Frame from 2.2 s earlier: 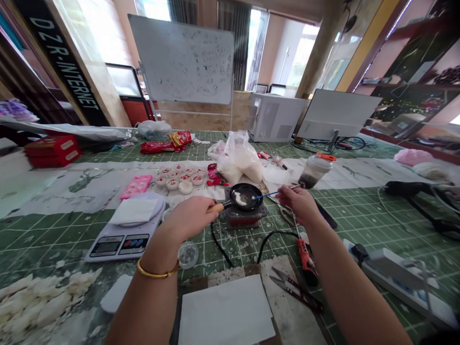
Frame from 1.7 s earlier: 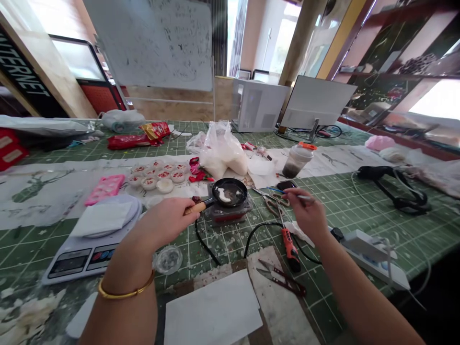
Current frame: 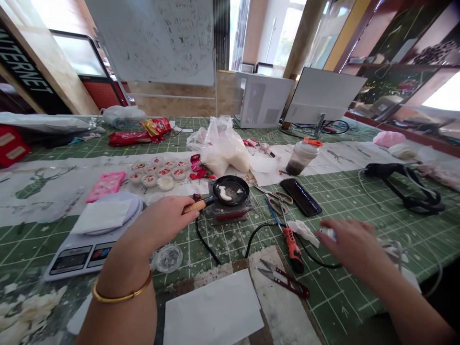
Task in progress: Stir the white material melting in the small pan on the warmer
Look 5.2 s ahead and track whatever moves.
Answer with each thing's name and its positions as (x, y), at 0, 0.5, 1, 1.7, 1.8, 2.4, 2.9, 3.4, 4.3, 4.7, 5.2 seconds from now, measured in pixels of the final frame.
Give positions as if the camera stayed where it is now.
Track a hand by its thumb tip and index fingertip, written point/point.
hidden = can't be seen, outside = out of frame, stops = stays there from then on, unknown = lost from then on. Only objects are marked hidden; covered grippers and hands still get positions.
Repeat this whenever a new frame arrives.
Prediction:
thread snips with dark red handles: (283, 279) (275, 276) (265, 216) (256, 216) (252, 219) (250, 211) (248, 204) (241, 205) (227, 218) (241, 219) (236, 230)
right hand: (316, 237)/(318, 232) (286, 281)/(278, 281) (269, 223)/(270, 222) (261, 223)/(260, 222) (260, 225)/(258, 224) unknown

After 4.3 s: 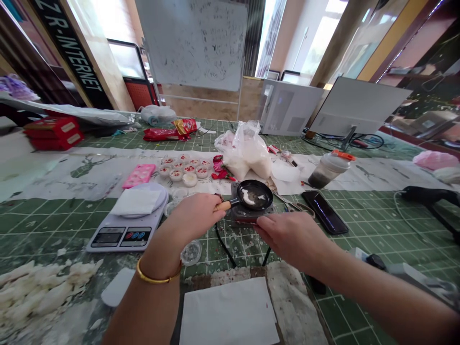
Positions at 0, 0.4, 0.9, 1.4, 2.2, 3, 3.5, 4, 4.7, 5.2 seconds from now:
thread snips with dark red handles: (253, 222) (265, 225) (260, 235) (287, 218) (291, 203) (287, 200) (285, 187) (287, 191) (284, 180) (282, 184)
left hand: (226, 208)/(215, 218) (225, 209)/(214, 218) (225, 208)/(213, 218) (224, 209)/(215, 218) (226, 209)/(219, 216) (227, 208)/(221, 214) (231, 206)/(221, 214) (230, 206)/(223, 205) (226, 208)/(219, 204) (224, 206)/(217, 202)
right hand: (269, 227)/(271, 233) (276, 232)/(272, 228) (264, 239)/(255, 232) (292, 230)/(287, 224) (294, 209)/(294, 214) (290, 203)/(291, 208) (288, 190)/(291, 196) (291, 193)/(293, 196) (287, 182)/(287, 187) (286, 184)/(288, 188)

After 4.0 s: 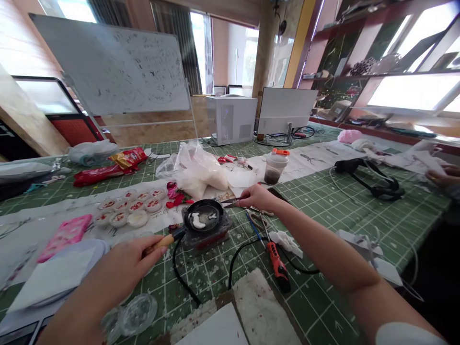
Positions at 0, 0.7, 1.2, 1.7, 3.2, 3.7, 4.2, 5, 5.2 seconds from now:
small black pan with wooden handle: (204, 217) (204, 216) (204, 216) hidden (201, 217) (196, 220) stops
thread snips with dark red handles: (234, 202) (230, 192) (229, 196) (227, 189) (222, 203) (237, 207) (229, 201) (232, 196) (229, 211)
right hand: (236, 204)/(241, 205) (232, 193)/(236, 197) (232, 196)/(237, 198) (228, 190)/(233, 193) (233, 202)/(223, 201) (246, 203)/(237, 203) (231, 200)/(236, 204) (235, 201)/(234, 199) (241, 209)/(232, 212)

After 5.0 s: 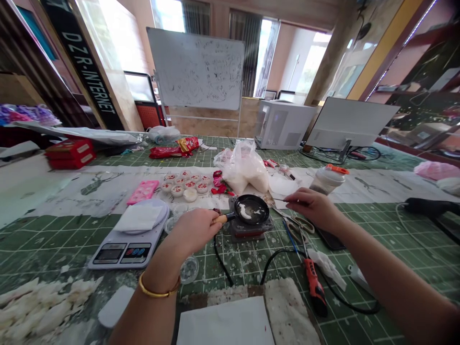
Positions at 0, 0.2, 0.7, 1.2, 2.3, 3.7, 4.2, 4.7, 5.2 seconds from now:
thin blue stirring stick: (291, 239) (291, 239) (291, 239) (291, 239) (291, 239) (291, 239) (291, 234) (290, 199) (255, 201)
thread snips with dark red handles: (283, 199) (275, 213) (279, 213) (280, 220) (289, 211) (280, 301) stops
right hand: (289, 205)/(285, 202) (291, 214)/(280, 214) (295, 214)/(283, 214) (293, 219)/(284, 220) (294, 213)/(303, 221) (321, 266)/(310, 271) (298, 243)/(303, 247) (291, 209)/(289, 195) (267, 187)/(260, 193)

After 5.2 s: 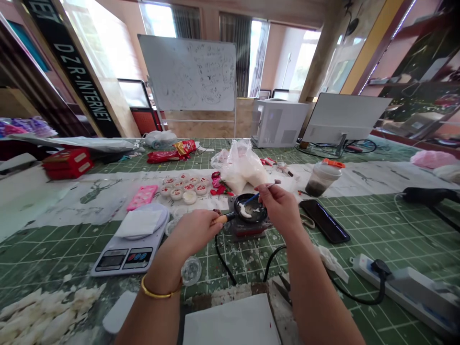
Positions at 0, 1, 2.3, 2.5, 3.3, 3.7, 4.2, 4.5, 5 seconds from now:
thin blue stirring stick: (253, 198) (266, 203) (256, 208) (263, 210) (256, 208) (254, 206) (256, 210) (254, 207) (254, 204)
left hand: (224, 220)/(214, 233) (219, 223)/(215, 231) (222, 223)/(213, 234) (222, 224)/(212, 234) (222, 221)/(212, 232) (217, 223)/(209, 232) stops
right hand: (262, 183)/(257, 190) (274, 193)/(272, 199) (260, 200)/(257, 205) (264, 199)/(262, 203) (263, 202)/(260, 207) (263, 201)/(260, 204) stops

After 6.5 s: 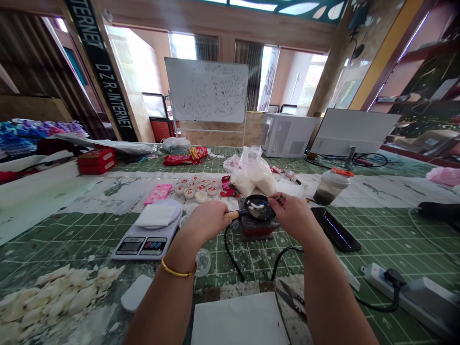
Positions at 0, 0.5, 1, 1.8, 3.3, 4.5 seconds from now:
left hand: (230, 217)/(224, 223) (229, 217)/(223, 224) (230, 218)/(223, 224) (230, 219)/(224, 224) (238, 212)/(226, 223) (239, 213)/(226, 223)

